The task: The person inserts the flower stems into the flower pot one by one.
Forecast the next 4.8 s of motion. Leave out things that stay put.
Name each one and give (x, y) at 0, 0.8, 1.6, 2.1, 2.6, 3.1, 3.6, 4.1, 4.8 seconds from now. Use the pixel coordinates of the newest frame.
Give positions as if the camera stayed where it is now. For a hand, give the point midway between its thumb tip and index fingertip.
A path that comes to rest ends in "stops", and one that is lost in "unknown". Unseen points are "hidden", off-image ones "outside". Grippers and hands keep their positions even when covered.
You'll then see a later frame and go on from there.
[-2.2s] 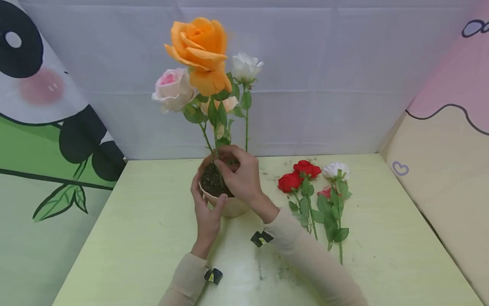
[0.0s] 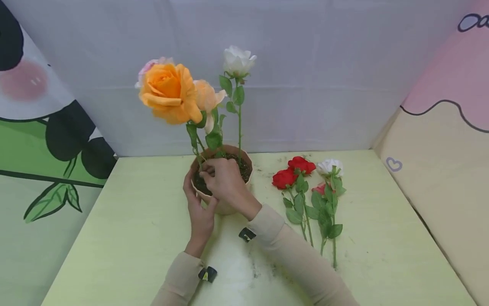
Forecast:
white rose: (329, 168) (329, 168) (329, 168) (329, 168) (329, 168) (329, 168) (329, 168) (329, 169) (369, 133)
right hand: (194, 173) (193, 171) (216, 178) (275, 194) (321, 209) (327, 208) (326, 214) (326, 217) (343, 201)

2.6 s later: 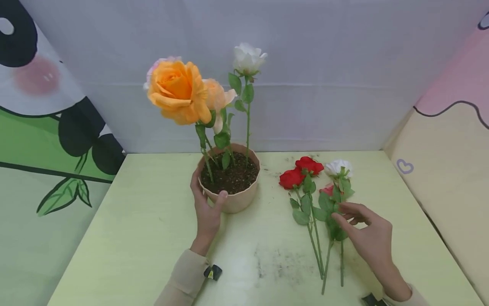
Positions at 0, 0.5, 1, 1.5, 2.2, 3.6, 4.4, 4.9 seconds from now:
white rose: (339, 168) (339, 168) (339, 168) (338, 170) (382, 134) (257, 48) (218, 76) (199, 93)
right hand: (329, 210) (336, 209) (334, 216) (334, 219) (352, 203) (233, 139) (216, 156) (212, 166)

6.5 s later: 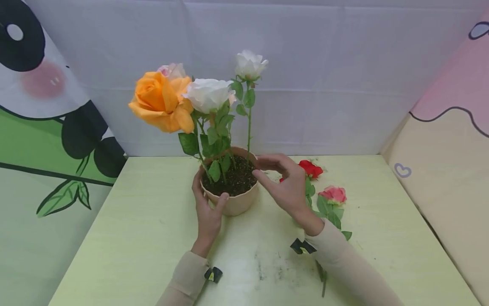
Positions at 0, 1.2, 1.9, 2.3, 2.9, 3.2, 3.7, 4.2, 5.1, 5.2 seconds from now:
deep pink rose: (334, 196) (334, 196) (334, 196) (335, 196) (335, 194) (330, 189) (318, 173) (332, 142) (298, 74) (291, 69)
right hand: (250, 167) (331, 199) (323, 223) (320, 229) (324, 228) (326, 226) (323, 218) (319, 198) (267, 147) (262, 143)

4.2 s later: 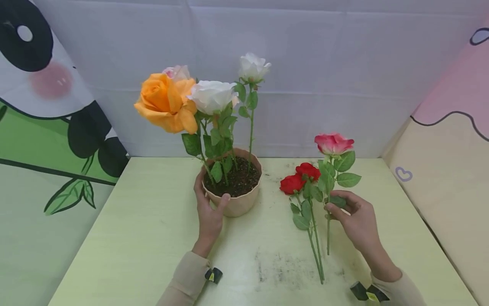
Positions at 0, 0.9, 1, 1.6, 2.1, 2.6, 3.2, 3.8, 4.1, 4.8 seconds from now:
deep pink rose: (333, 145) (302, 77) (295, 72) (260, 73) (249, 90) (250, 103) (244, 107) stops
right hand: (320, 200) (269, 149) (264, 145) (238, 136) (232, 146) (233, 154) (232, 158) (231, 156) (234, 157) (262, 167)

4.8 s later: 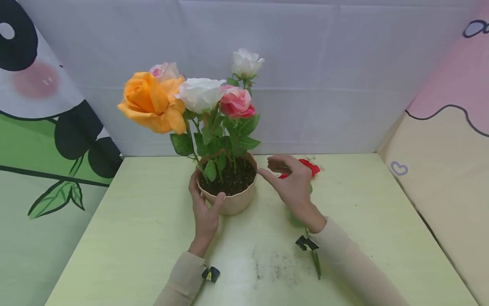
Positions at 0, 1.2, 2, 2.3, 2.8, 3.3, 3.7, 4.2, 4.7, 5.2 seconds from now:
red rose: (309, 167) (309, 167) (309, 167) (307, 168) (304, 167) (324, 127) (324, 87) (302, 48) (257, 46) (225, 80)
right hand: (257, 165) (301, 192) (303, 218) (304, 219) (308, 219) (316, 194) (298, 173) (262, 157) (228, 152) (215, 169)

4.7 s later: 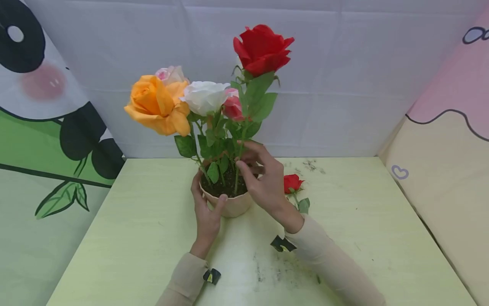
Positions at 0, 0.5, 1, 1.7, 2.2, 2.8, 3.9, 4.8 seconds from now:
red rose: (263, 51) (230, 83) (219, 109) (201, 111) (184, 125) stops
right hand: (231, 154) (217, 171) (216, 181) (212, 182) (215, 182) (259, 181) (303, 211) (302, 229)

